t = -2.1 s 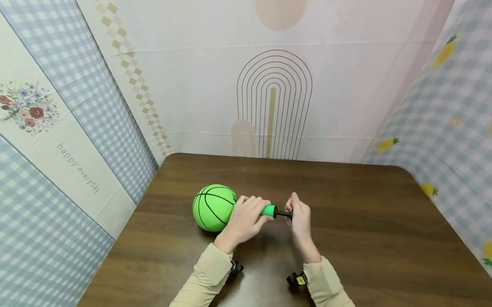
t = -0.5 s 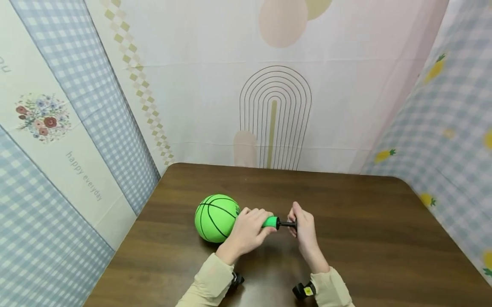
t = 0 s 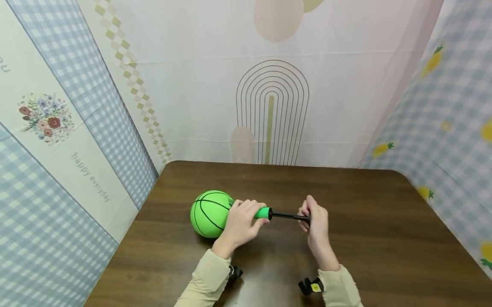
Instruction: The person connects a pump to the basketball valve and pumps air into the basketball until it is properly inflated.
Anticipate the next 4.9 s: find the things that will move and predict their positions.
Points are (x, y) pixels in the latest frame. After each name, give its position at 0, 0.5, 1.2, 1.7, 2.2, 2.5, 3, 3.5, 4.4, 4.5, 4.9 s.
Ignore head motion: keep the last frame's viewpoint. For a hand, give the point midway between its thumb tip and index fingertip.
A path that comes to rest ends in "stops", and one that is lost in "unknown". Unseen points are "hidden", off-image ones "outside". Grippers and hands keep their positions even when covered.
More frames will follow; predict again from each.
green and black hand pump: (262, 212) (263, 216) (272, 205) (267, 205) (276, 211) (273, 204) (270, 200) (276, 203) (268, 211) (269, 210) (266, 196)
small green basketball: (212, 214) (212, 214) (222, 211) (218, 210) (223, 212) (222, 208) (220, 207) (224, 206) (215, 212) (215, 212) (219, 205)
left hand: (270, 214) (269, 216) (280, 207) (274, 207) (281, 211) (279, 205) (277, 200) (282, 202) (273, 209) (274, 210) (273, 196)
right hand: (309, 206) (309, 210) (306, 198) (314, 199) (290, 206) (304, 198) (295, 195) (293, 198) (281, 207) (282, 208) (305, 190)

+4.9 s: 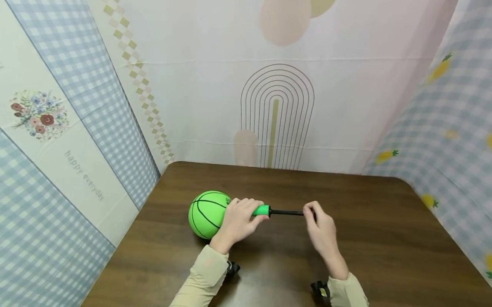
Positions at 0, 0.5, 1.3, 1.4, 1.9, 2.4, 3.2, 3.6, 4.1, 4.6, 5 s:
green and black hand pump: (261, 211) (267, 214) (256, 212) (257, 212) (276, 213) (267, 208) (272, 211) (264, 215) (265, 226) (254, 222) (261, 220)
small green basketball: (211, 215) (214, 217) (206, 215) (207, 215) (223, 211) (216, 209) (219, 210) (211, 214) (208, 221) (203, 215) (211, 213)
left hand: (269, 212) (274, 212) (256, 214) (256, 214) (277, 214) (267, 211) (273, 211) (264, 216) (266, 225) (255, 224) (263, 223)
right hand: (304, 209) (281, 213) (300, 211) (299, 210) (291, 208) (312, 206) (291, 208) (312, 213) (284, 223) (294, 228) (299, 225)

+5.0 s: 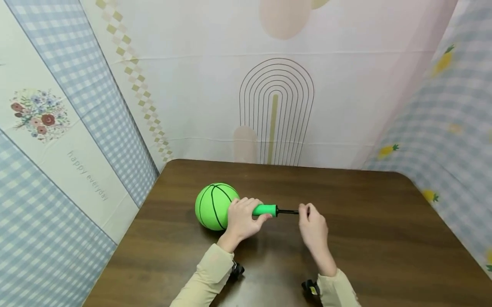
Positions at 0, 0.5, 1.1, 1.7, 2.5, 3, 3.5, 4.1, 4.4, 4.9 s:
green and black hand pump: (268, 210) (273, 208) (273, 193) (278, 195) (276, 191) (279, 189) (281, 185) stops
small green basketball: (218, 206) (223, 204) (228, 197) (232, 196) (230, 194) (233, 194) (236, 190) stops
left hand: (269, 212) (274, 209) (275, 194) (279, 197) (278, 193) (277, 191) (282, 187) stops
right hand: (304, 211) (291, 207) (311, 188) (288, 197) (294, 184) (282, 187) (320, 172) (310, 175) (294, 177) (284, 181)

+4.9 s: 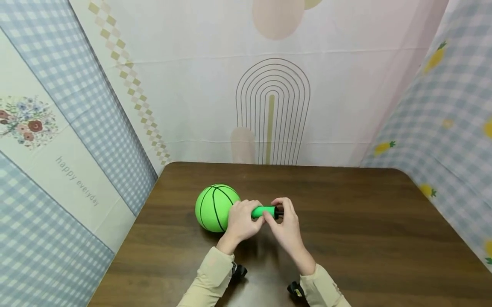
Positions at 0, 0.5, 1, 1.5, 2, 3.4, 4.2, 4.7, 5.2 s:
green and black hand pump: (267, 211) (255, 220) (257, 222) (255, 218) (256, 218) (255, 217) (266, 212) (267, 208) (272, 212)
small green basketball: (218, 208) (207, 211) (208, 213) (209, 212) (210, 211) (208, 212) (219, 209) (220, 209) (222, 211)
left hand: (265, 213) (255, 222) (257, 223) (258, 220) (258, 220) (254, 219) (268, 213) (270, 208) (274, 212)
right hand: (270, 208) (285, 220) (296, 216) (268, 212) (267, 214) (261, 215) (314, 207) (293, 204) (278, 208)

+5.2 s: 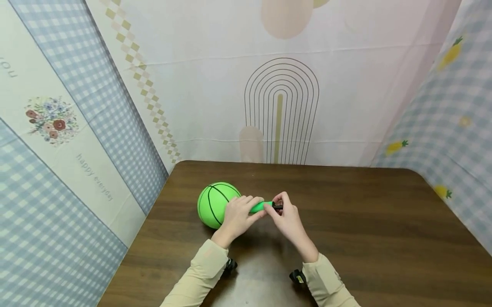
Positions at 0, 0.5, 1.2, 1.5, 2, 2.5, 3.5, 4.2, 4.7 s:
left hand: (267, 206) (261, 215) (262, 207) (265, 207) (271, 208) (266, 209) (264, 206) (259, 207) (265, 205)
right hand: (270, 203) (280, 211) (287, 203) (273, 203) (276, 203) (310, 202) (266, 198) (300, 200) (274, 198)

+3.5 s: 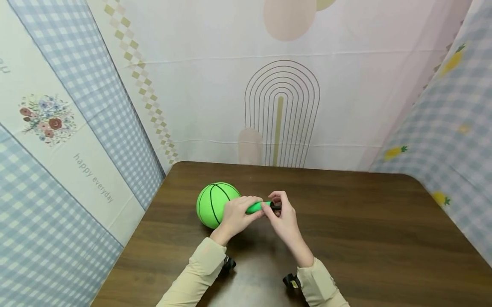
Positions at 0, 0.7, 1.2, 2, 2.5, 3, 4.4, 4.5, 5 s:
green and black hand pump: (262, 206) (258, 208) (263, 206) (263, 199) (262, 200) (264, 205) (269, 208) (270, 209) (276, 206)
small green basketball: (218, 206) (215, 205) (220, 204) (223, 198) (222, 200) (221, 204) (223, 204) (225, 204) (230, 199)
left hand: (265, 207) (260, 208) (267, 207) (266, 200) (265, 201) (267, 206) (272, 209) (274, 210) (278, 206)
right hand: (267, 199) (302, 201) (275, 200) (298, 192) (294, 195) (270, 200) (283, 203) (280, 204) (294, 202)

